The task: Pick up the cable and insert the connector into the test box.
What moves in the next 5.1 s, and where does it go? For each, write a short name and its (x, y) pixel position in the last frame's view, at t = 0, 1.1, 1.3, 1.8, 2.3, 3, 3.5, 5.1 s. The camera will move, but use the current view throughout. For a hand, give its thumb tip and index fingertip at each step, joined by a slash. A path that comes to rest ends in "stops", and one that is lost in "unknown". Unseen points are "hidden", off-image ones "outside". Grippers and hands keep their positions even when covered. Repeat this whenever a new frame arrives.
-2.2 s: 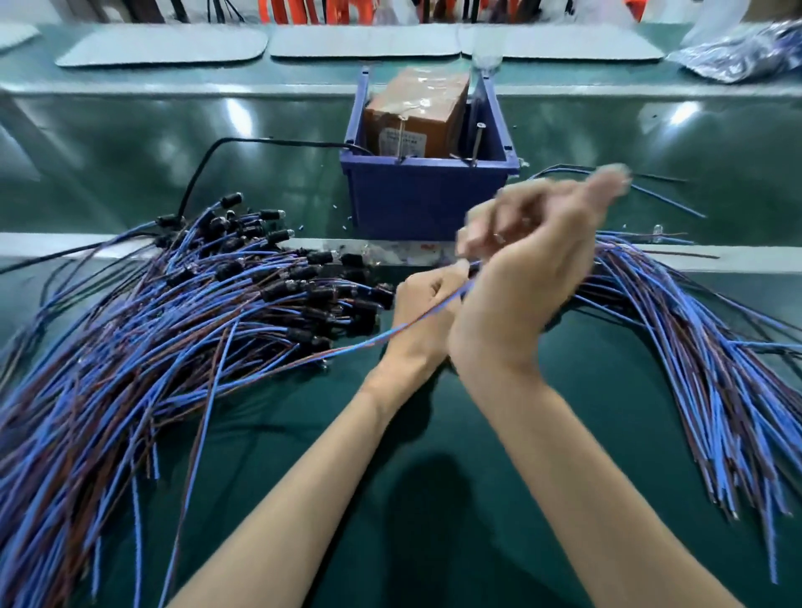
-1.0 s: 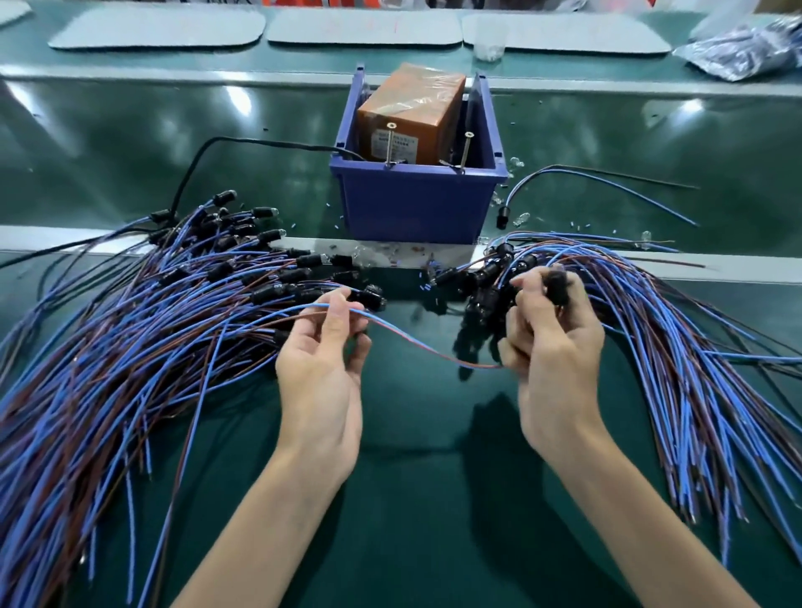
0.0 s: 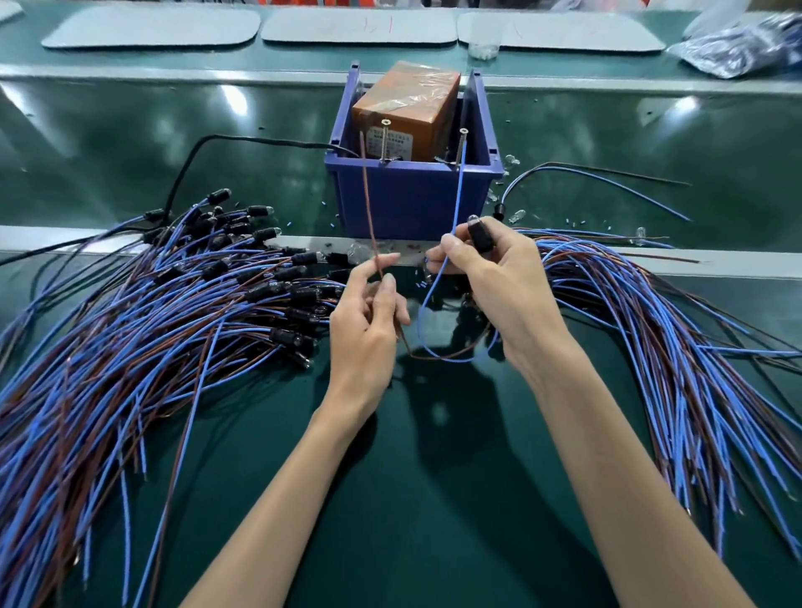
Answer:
blue and brown cable with black bulb socket: (436, 355) (449, 300) (450, 309) (464, 331) (470, 334) (474, 334) (476, 361) hidden
left hand: (388, 274)/(402, 257) (389, 226)/(403, 208) (389, 231)/(403, 215) (420, 244)/(447, 246) (437, 251)/(466, 255) (430, 243)/(461, 253) (410, 225)/(413, 212) (439, 328)/(443, 311)
right hand: (442, 238)/(444, 247) (483, 183)/(466, 185) (476, 193)/(460, 199) (462, 204)/(447, 212) (462, 204)/(448, 213) (458, 210)/(449, 228) (500, 215)/(513, 259) (351, 289)/(354, 286)

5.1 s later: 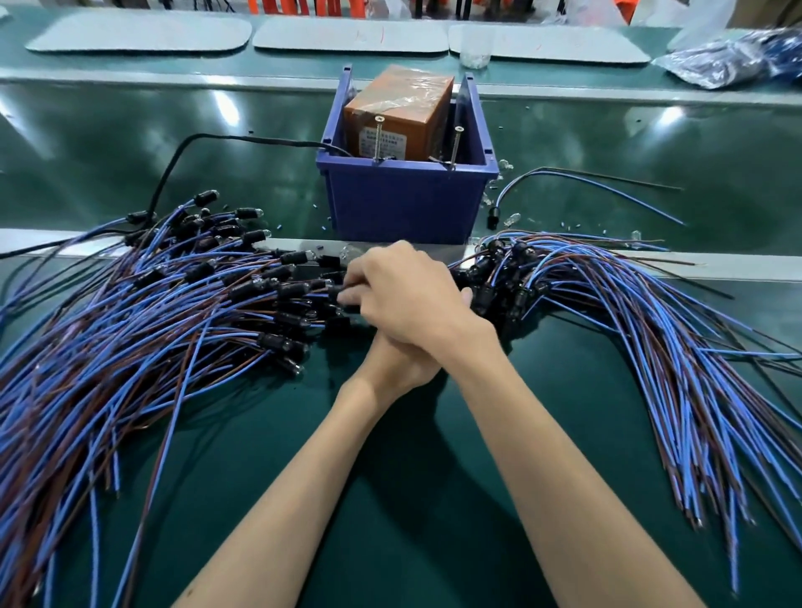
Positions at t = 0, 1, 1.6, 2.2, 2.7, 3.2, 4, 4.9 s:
blue and brown cable with black bulb socket: (338, 295) (472, 246) (478, 334) (466, 329) (466, 322) (468, 332) (472, 333) (467, 337)
left hand: (435, 332)/(439, 313) (372, 243)/(406, 246) (445, 265)/(449, 270) (419, 255)/(426, 274) (385, 252)/(404, 240) (399, 257)/(406, 231) (406, 259)/(419, 231) (407, 262)/(427, 242)
right hand: (343, 291)/(347, 288) (673, 110)/(644, 141) (429, 234)/(437, 235) (432, 228)/(452, 236) (470, 215)/(458, 227) (459, 202)/(454, 216) (453, 201)/(441, 210) (437, 212)/(424, 216)

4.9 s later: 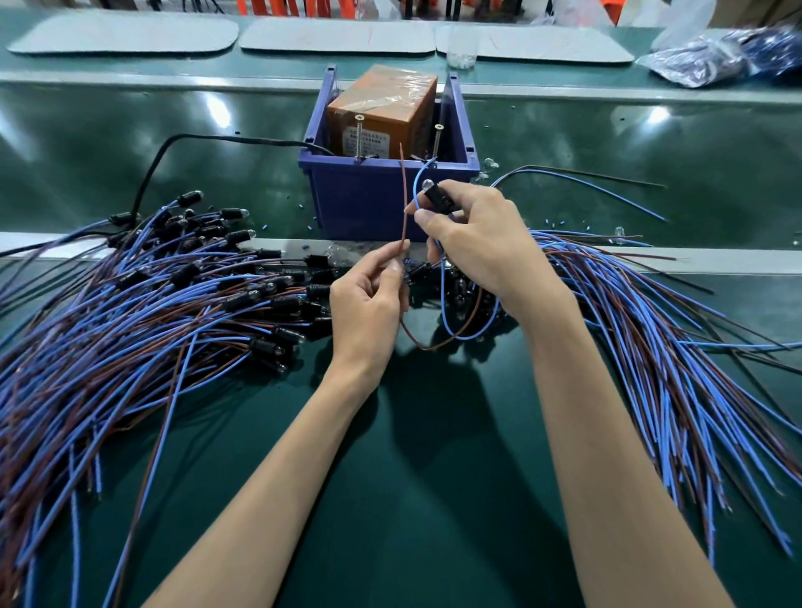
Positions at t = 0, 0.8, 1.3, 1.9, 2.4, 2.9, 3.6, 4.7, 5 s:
blue and brown cable with black bulb socket: (451, 333) (451, 332) (452, 328) (456, 319) (482, 336) (456, 367) (618, 280) hidden hidden
left hand: (390, 260)/(410, 239) (360, 260)/(367, 244) (349, 261)/(357, 246) (344, 258)/(351, 246) (360, 243)/(385, 241) (397, 259)/(407, 255) (414, 253)/(518, 320) (411, 347)/(425, 362) (460, 345)/(470, 343)
right hand: (418, 210)/(406, 214) (418, 211)/(403, 216) (461, 213)/(448, 236) (487, 210)/(473, 232) (452, 215)/(440, 229) (438, 228)/(464, 267) (655, 152)/(615, 119) (340, 306)/(320, 268) (366, 307)/(358, 295)

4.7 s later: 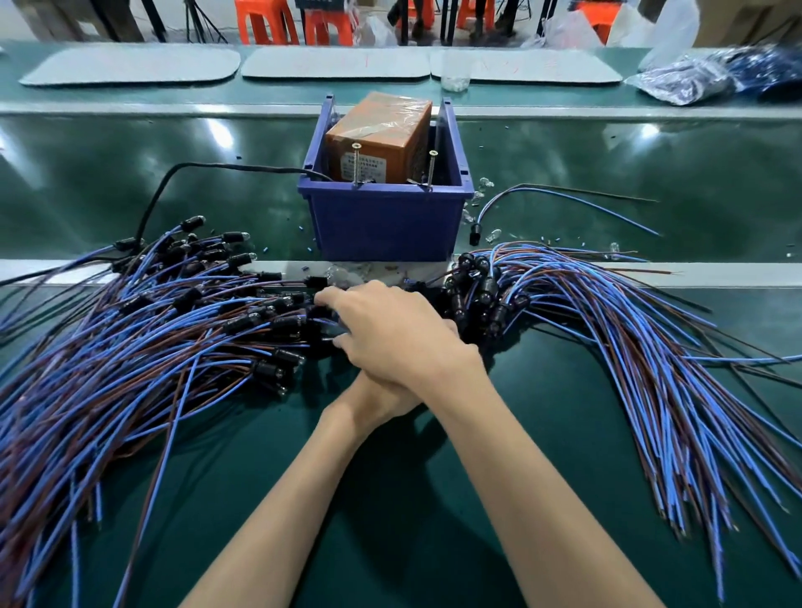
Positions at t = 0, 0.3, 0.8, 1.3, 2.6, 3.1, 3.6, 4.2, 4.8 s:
blue and brown cable with black bulb socket: hidden (336, 326) (304, 292) (383, 292) (433, 348) (443, 338) (439, 347) stops
left hand: (411, 366)/(425, 381) (459, 364)/(469, 363) (443, 333)/(448, 340) (366, 274)/(424, 272) (390, 270)/(420, 271) (378, 268)/(376, 253) (368, 272)/(361, 238) (376, 263)/(378, 264) (358, 263)/(362, 247)
right hand: (340, 327)/(320, 290) (365, 328)/(357, 316) (352, 221)/(356, 235) (457, 134)/(456, 193) (410, 239)/(423, 249) (442, 224)/(434, 247) (437, 246)/(425, 261) (437, 246)/(421, 265) (438, 257)/(420, 268)

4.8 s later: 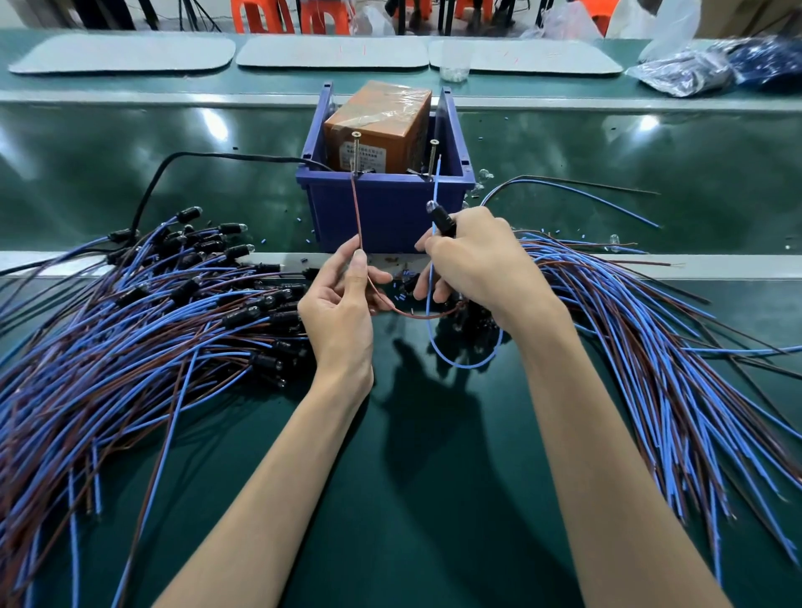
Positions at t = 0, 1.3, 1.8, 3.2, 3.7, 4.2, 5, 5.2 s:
blue and brown cable with black bulb socket: (435, 342) (443, 355) (435, 359) hidden hidden hidden hidden hidden
blue and brown cable with black bulb socket: hidden hidden hidden hidden hidden (297, 274) (399, 271) (406, 259)
left hand: (358, 254)/(362, 237) (352, 246)/(385, 246) (375, 262)/(392, 310) unknown
right hand: (439, 248)/(421, 259) (396, 272)/(402, 296) (456, 195)/(482, 257) (349, 281)/(328, 269) (306, 335)/(308, 338) (396, 181)/(392, 188) (517, 125)/(511, 143) (518, 113)/(504, 126)

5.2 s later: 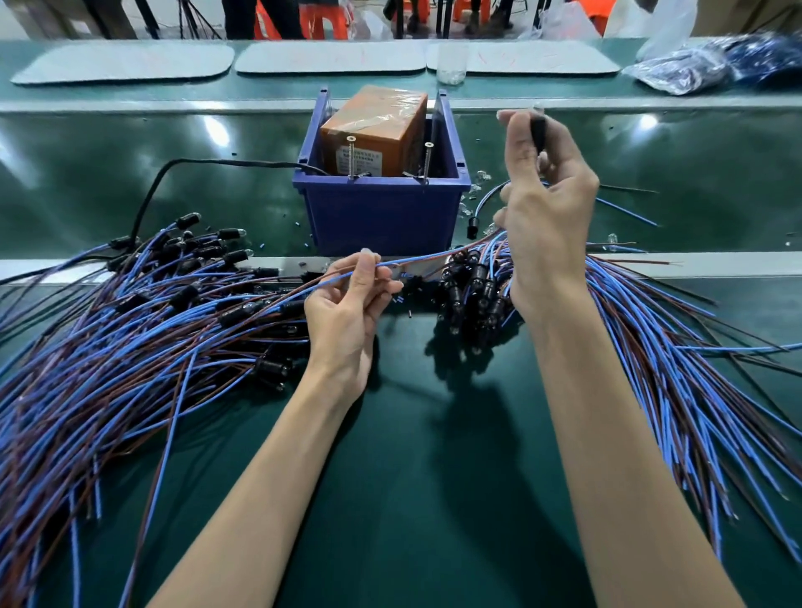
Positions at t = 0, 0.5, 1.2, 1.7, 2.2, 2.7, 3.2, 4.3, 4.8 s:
blue and brown cable with black bulb socket: (401, 262) (429, 306) (451, 330) (448, 319) (444, 323) (440, 335) (442, 312) (441, 338) (443, 351)
left hand: (366, 253)/(374, 257) (418, 279)/(426, 282) (443, 300)/(447, 307) (415, 274)/(422, 264) (428, 272)/(433, 277) (397, 268)/(416, 273) (349, 254)/(360, 259) (367, 268)/(374, 246) (386, 269)/(398, 256)
right hand: (510, 115)/(496, 128) (471, 143)/(436, 184) (385, 250)/(393, 259) (441, 213)/(421, 204) (374, 240)/(391, 245) (419, 236)/(415, 245) (466, 194)/(450, 172) (447, 221)/(433, 234) (426, 240)/(414, 245)

